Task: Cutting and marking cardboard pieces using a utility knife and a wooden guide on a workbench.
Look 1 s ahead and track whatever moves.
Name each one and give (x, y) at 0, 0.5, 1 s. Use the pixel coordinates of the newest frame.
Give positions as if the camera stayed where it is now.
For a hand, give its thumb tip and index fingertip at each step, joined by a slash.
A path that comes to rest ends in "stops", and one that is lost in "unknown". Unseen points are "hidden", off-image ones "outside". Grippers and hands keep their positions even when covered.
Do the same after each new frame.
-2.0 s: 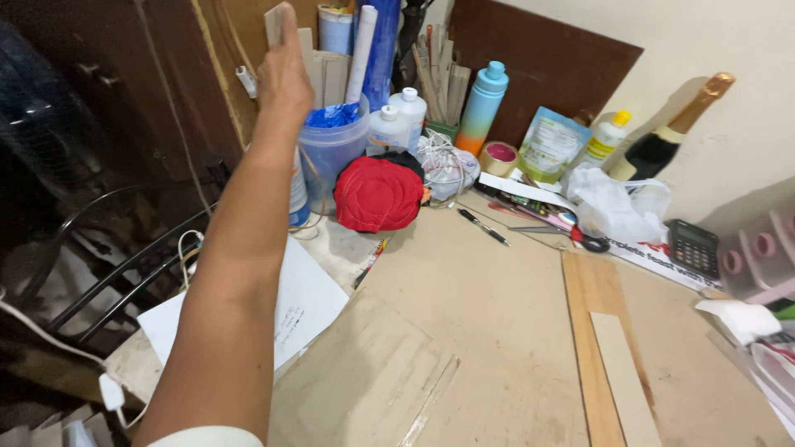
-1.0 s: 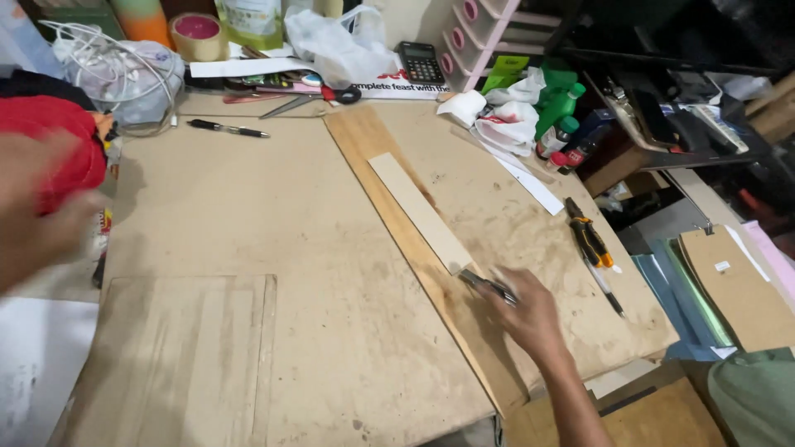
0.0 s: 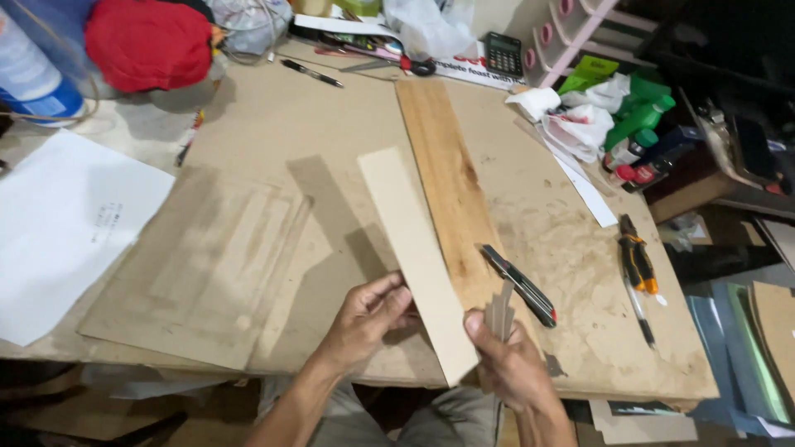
long beige cardboard strip: (416, 263) (449, 296) (596, 281)
bunch of thin cardboard offcuts: (499, 313) (525, 364) (662, 355)
left hand: (410, 296)/(422, 271) (465, 317)/(465, 305) (453, 334)/(452, 309)
right hand: (468, 322)/(469, 338) (494, 371)/(476, 361) (647, 340)/(633, 345)

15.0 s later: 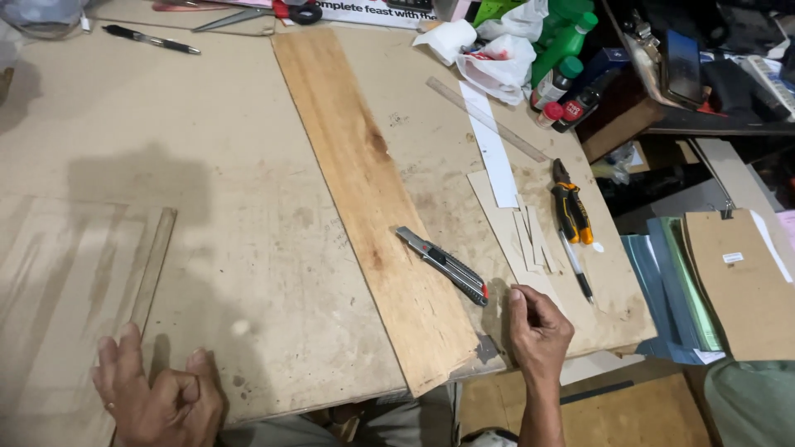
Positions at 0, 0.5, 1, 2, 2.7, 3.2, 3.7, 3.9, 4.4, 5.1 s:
left hand: (194, 357)/(186, 407) (175, 378)/(162, 359) (158, 362)/(116, 338) (185, 381)/(122, 333) (182, 380)/(125, 331) (189, 373)/(121, 333) (224, 382)/(111, 338) (224, 383)/(111, 337) (225, 384)/(125, 353) (207, 352)/(142, 331)
right hand: (515, 295)/(512, 286) (513, 295)/(512, 286) (514, 296)/(513, 287) (517, 292)/(518, 288) (518, 290)/(517, 287) (520, 290)/(520, 286) (520, 291)/(519, 286) (520, 295)/(522, 288) (549, 305)/(544, 312) (530, 299)/(523, 310)

